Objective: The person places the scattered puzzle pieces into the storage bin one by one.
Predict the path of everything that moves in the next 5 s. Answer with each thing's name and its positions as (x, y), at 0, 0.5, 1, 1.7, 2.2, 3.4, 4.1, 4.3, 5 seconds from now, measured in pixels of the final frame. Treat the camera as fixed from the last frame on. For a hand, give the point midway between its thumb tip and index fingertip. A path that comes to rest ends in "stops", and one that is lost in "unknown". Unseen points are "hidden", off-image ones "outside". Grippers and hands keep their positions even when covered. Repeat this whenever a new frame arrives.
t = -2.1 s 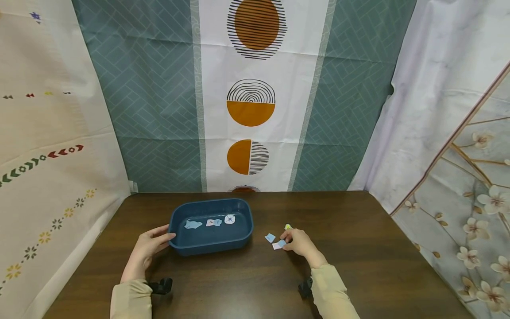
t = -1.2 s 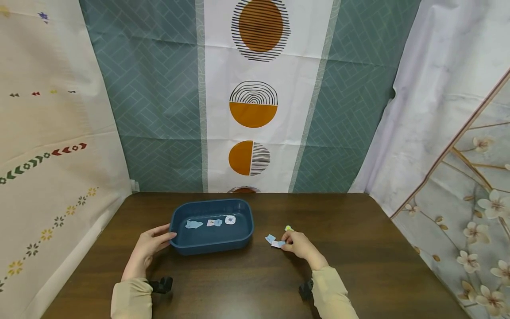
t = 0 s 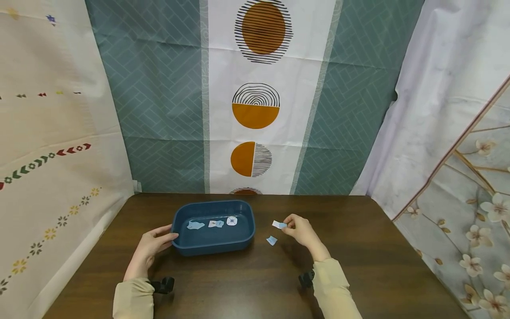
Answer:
white and blue rectangular puzzle piece: (280, 225) (261, 210) (236, 205) (211, 219) (197, 230) (193, 240) stops
right hand: (281, 228) (263, 212) (238, 207) (212, 221) (198, 231) (197, 239) (203, 228) (209, 222) (248, 206)

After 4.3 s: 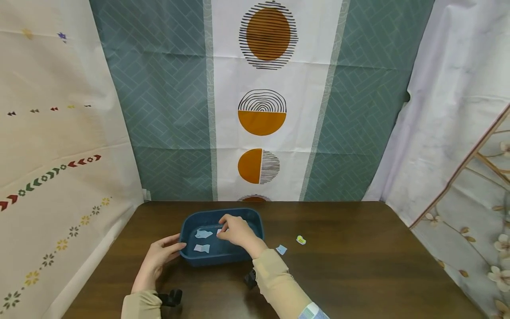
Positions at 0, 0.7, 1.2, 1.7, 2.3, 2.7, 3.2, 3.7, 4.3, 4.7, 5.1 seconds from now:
small light blue puzzle piece: (281, 250) (281, 250) (281, 250) (281, 250) (281, 247) (281, 247) (281, 248) (281, 241) (275, 227) (256, 220) (236, 224)
right hand: (216, 231) (255, 214) (274, 227) (278, 238) (280, 248) (280, 251) (280, 252) (282, 244) (274, 230) (255, 222) (234, 227)

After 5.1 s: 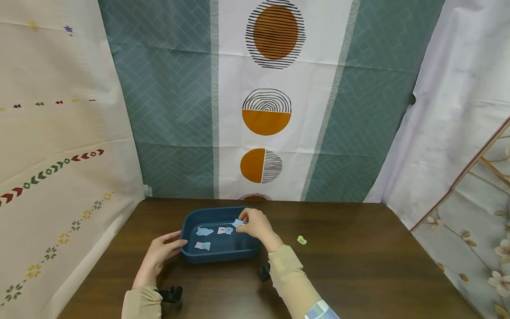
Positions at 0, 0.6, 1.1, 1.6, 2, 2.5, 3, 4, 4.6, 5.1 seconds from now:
small light blue puzzle piece: (237, 223) (222, 234) (220, 243) stops
right hand: (236, 226) (219, 237) (218, 245) (218, 246) (219, 240) (227, 229) (250, 218) (294, 228) (298, 239) (299, 241)

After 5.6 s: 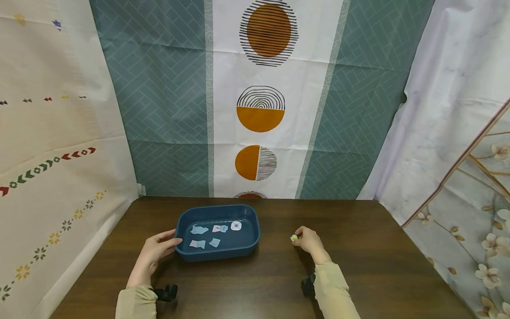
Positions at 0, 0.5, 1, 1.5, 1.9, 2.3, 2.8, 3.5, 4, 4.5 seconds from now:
yellow-green puzzle piece: (294, 237) (294, 238) (289, 228) (271, 217) (249, 215) (234, 219) (229, 228) (230, 238) stops
right hand: (293, 240) (293, 240) (288, 230) (269, 219) (247, 216) (232, 222) (225, 230) (228, 240) stops

